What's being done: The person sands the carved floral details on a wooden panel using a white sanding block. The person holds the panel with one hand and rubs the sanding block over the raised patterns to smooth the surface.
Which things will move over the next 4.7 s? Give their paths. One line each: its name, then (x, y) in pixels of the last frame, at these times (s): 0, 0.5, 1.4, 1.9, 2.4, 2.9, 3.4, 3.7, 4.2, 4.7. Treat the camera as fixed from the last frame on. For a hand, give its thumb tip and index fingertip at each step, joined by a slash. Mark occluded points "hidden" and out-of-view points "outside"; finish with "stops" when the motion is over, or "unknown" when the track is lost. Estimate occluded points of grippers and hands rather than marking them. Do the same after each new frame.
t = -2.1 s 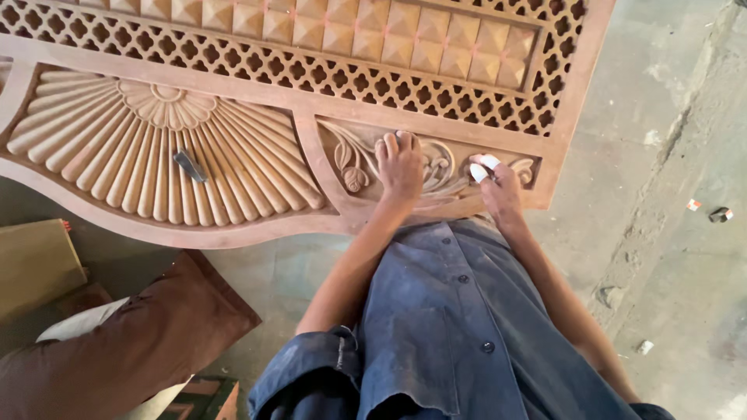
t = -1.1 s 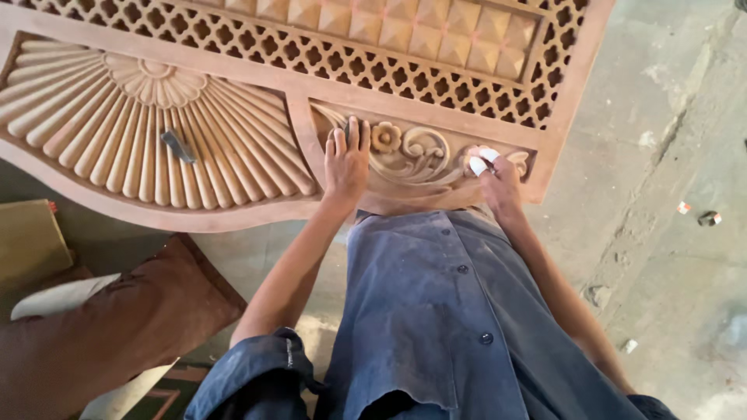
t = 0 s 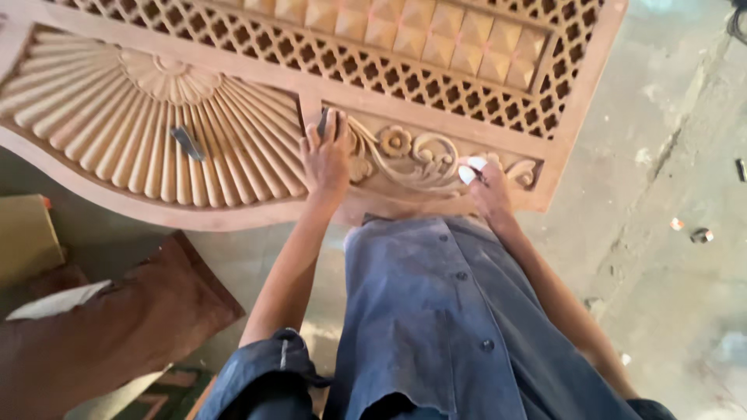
small gray sandpaper piece: (323, 121) (361, 146) hidden hidden hidden (383, 150) (389, 150) (390, 145) hidden hidden
left hand: (346, 146)/(345, 117) (364, 164)/(376, 134) (400, 191)/(414, 179) (398, 198)/(412, 182) (364, 147)/(354, 130) (391, 151)/(382, 155) (388, 139)/(386, 154) (388, 143)/(389, 154) (379, 134)/(380, 143) (371, 121)/(370, 130)
right hand: (462, 172)/(458, 163) (464, 171)/(462, 161) (464, 169)/(461, 161) (464, 168)/(460, 159) (464, 167)/(459, 158) (455, 144)/(450, 129) (429, 118)/(424, 101) (430, 128)/(422, 107) (433, 134)/(426, 113) (442, 135)/(428, 113)

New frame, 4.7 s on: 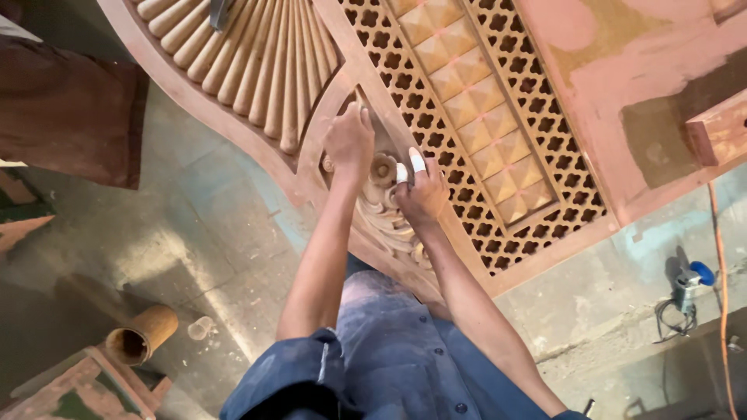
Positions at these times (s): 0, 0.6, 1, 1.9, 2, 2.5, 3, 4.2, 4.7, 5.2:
small gray sandpaper piece: hidden hidden hidden (366, 128) hidden hidden hidden hidden hidden (354, 146)
left hand: (364, 109)/(357, 116) (361, 132)/(354, 136) (362, 109)/(358, 109) (365, 133)/(360, 130) (362, 132)/(359, 130) (353, 139)/(354, 137) (343, 148)/(330, 152) (360, 145)/(355, 151) stops
right hand: (405, 175)/(411, 149) (405, 165)/(414, 145) (404, 175)/(413, 145) (404, 160)/(415, 139) (403, 164)/(415, 138) (403, 160)/(415, 137) (404, 157)/(418, 138) (407, 155)/(418, 134) stops

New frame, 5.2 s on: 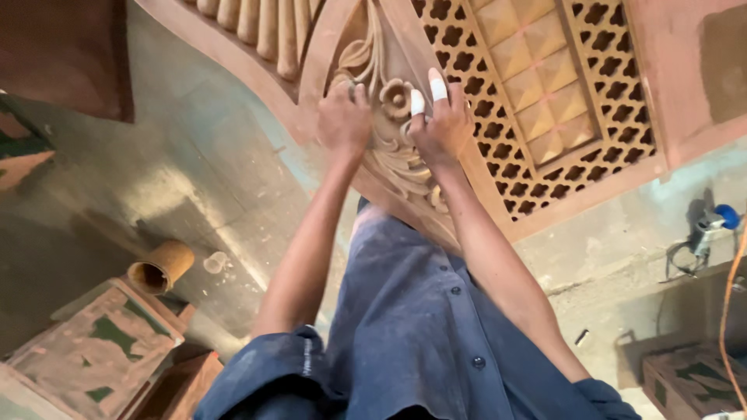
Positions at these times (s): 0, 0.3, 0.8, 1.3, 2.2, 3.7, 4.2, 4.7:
small gray sandpaper piece: (353, 90) (368, 72) (349, 101) (329, 130) (360, 126) hidden hidden (373, 151)
left hand: (359, 93)/(352, 101) (363, 79)/(356, 89) (360, 84)/(353, 95) (340, 125)/(334, 133) (347, 147)/(356, 157) (332, 168)/(338, 166) (330, 170)/(333, 167) (336, 175)/(335, 168)
right hand: (417, 96)/(432, 72) (416, 98)/(431, 72) (419, 91)/(433, 69) (418, 94)/(432, 69) (364, 168)/(365, 132) (376, 183)/(379, 150) (400, 190)/(393, 163) (380, 179)/(380, 147)

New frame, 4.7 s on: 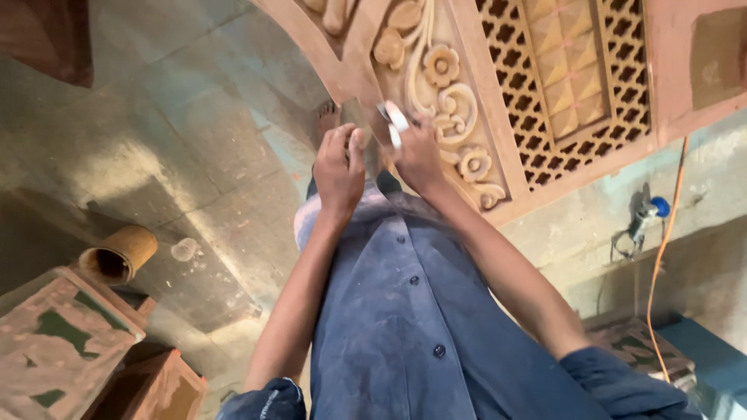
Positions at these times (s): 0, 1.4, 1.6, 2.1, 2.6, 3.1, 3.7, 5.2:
small gray sandpaper piece: (385, 112) (433, 129) (440, 135) (388, 110) (381, 94) (382, 90) (392, 92) (390, 104)
left hand: (356, 130)/(352, 125) (375, 133)/(369, 125) (370, 128)/(365, 121) (365, 145)/(362, 138) (361, 136)/(361, 128) (352, 123)/(352, 118) (356, 107)/(354, 105) (348, 95)/(349, 92)
right hand: (390, 142)/(392, 108) (416, 152)/(402, 122) (429, 155)/(412, 124) (371, 142)/(366, 125) (361, 127)/(363, 93) (372, 119)/(376, 81) (369, 130)/(388, 93) (405, 122)/(396, 94)

